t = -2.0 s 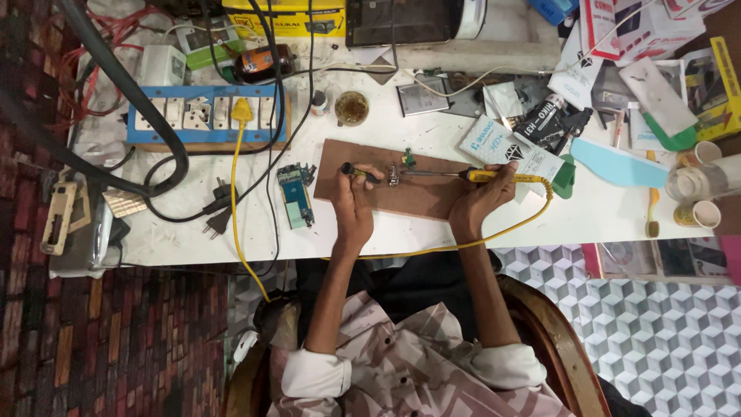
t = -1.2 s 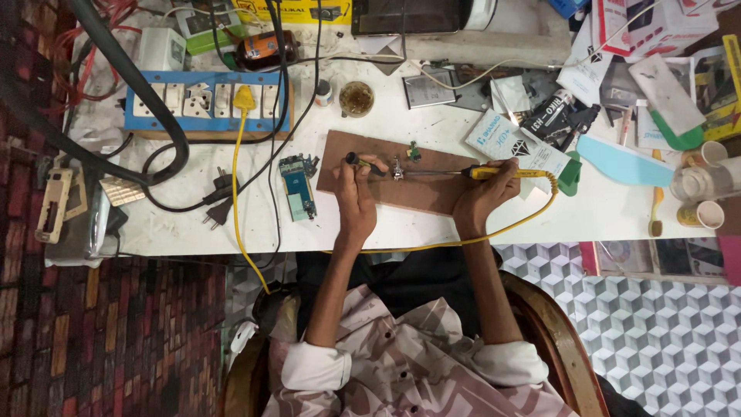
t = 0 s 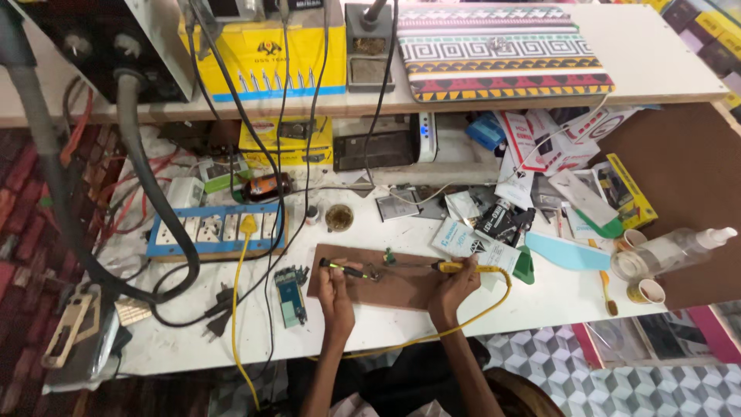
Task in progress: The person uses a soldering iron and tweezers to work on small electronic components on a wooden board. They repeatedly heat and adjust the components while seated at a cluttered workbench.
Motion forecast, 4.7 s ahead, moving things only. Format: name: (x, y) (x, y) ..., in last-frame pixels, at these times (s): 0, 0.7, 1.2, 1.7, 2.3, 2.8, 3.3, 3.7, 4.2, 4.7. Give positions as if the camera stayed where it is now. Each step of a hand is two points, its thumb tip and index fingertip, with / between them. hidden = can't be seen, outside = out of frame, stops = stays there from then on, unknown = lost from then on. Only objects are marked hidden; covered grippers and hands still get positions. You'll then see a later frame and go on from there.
black-handled precision tool: (345, 269) (356, 245) (355, 253) (373, 276) hidden hidden hidden hidden (343, 287) (326, 277)
small dark metallic electronic component: (377, 273) (377, 276) (377, 276) (378, 282) (380, 288) (374, 281) (373, 291) (376, 287) (367, 288) (367, 288)
left hand: (337, 273)/(344, 266) (348, 259)/(362, 244) (354, 263)/(359, 251) (361, 292)/(368, 267) (367, 291)/(374, 275) (371, 288)/(366, 274) (362, 298)/(371, 277) (356, 297)/(366, 278) (350, 290)/(356, 258) (327, 277)/(339, 274)

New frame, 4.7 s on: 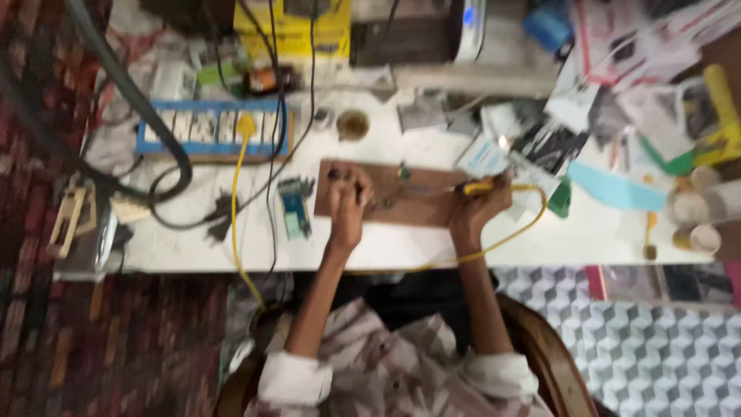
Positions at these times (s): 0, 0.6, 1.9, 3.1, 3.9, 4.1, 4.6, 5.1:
yellow soldering iron: (476, 188) (477, 187) (473, 184) (455, 163) (444, 168) (441, 169) (442, 182) (447, 188)
black-handled precision tool: (345, 181) (354, 180) (357, 182) (369, 185) (371, 180) (370, 180) (365, 178) hidden
white and blue packet with diamond logo: (505, 166) (505, 166) (505, 166) (521, 169) stops
left hand: (346, 181)/(360, 180) (356, 177)/(362, 179) (357, 180)/(369, 180) (364, 174)/(375, 180) (368, 174)/(378, 180) (368, 174)/(380, 176) (364, 172)/(377, 171) (519, 355)/(509, 359)
right hand: (512, 175)/(493, 179) (517, 168)/(491, 181) (508, 167)/(482, 183) (441, 152)/(434, 169) (431, 170)/(432, 177) (422, 166)/(430, 180) (427, 176)/(432, 184) (431, 180)/(436, 185)

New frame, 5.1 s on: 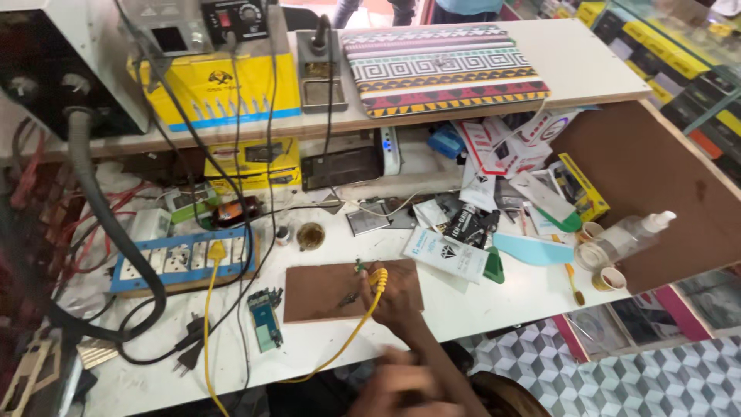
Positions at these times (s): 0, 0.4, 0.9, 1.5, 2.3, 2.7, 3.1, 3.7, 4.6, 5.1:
yellow soldering iron: (375, 278) (377, 282) (377, 288) (408, 258) (409, 277) (409, 277) (413, 277) (417, 265) (406, 275) (408, 282)
black-handled precision tool: hidden hidden hidden (305, 287) (310, 283) (306, 282) (313, 280) (680, 411) (303, 304) (306, 286)
left hand: (449, 398)/(443, 405) outside (313, 377)/(327, 374) (294, 282)/(307, 284) (296, 277)/(310, 279) (298, 272)/(314, 276) (298, 278)/(313, 279) outside (293, 305)/(300, 307) (292, 281)/(307, 281)
right hand: (361, 274)/(366, 278) (363, 277)/(369, 284) (368, 287)/(368, 287) (425, 255)/(411, 258) (428, 266)/(414, 275) (430, 264)/(414, 273) (430, 266)/(416, 275) (436, 262)/(422, 268) (425, 260)/(414, 271) (429, 268)/(415, 277)

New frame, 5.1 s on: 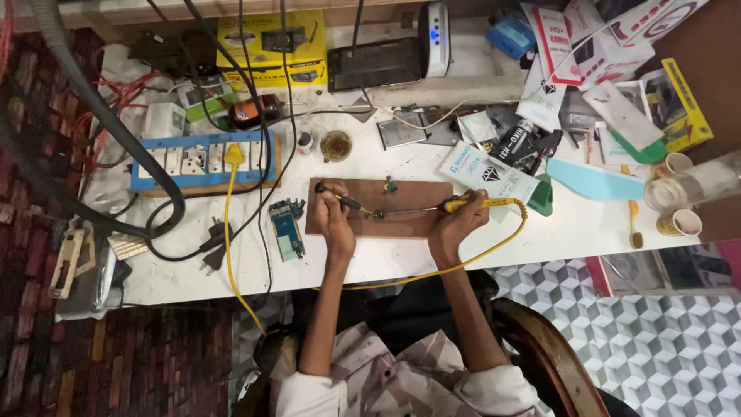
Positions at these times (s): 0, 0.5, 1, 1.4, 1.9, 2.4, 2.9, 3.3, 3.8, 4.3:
yellow soldering iron: (455, 205) (457, 201) (455, 201) (452, 204) (447, 201) (448, 197) (433, 197) (421, 186) (410, 194) (402, 193)
right hand: (483, 192)/(464, 200) (487, 190)/(465, 201) (481, 191)/(462, 200) (480, 191)/(462, 202) (475, 187)/(458, 199) (476, 182)/(457, 193) (454, 175)/(442, 193) (418, 167)/(419, 186) (394, 195)/(405, 196) (385, 203)/(393, 201)

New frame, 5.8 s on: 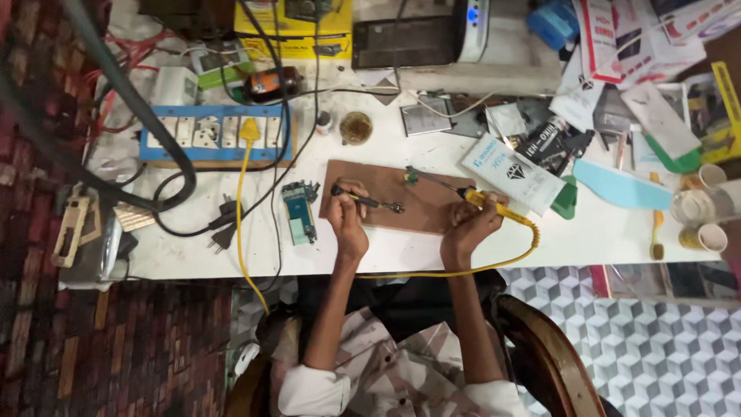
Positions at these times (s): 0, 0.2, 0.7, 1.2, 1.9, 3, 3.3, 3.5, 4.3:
yellow soldering iron: (477, 198) (473, 209) (491, 203) (482, 211) (497, 207) (489, 205) (490, 205) (489, 206) (492, 198)
left hand: (343, 194)/(360, 196) (352, 195)/(368, 196) (351, 198)/(370, 196) (354, 198)/(369, 198) (352, 197)/(367, 197) (359, 196)/(370, 194) (356, 193)/(369, 193) (354, 189)/(367, 189) (353, 197)/(368, 199)
right hand: (495, 194)/(483, 202) (496, 204)/(483, 209) (506, 198)/(497, 200) (511, 198)/(494, 207) (523, 201)/(506, 207) (509, 201)/(490, 209) (516, 197)/(501, 200) (519, 197)/(496, 201) (523, 188)/(502, 196)

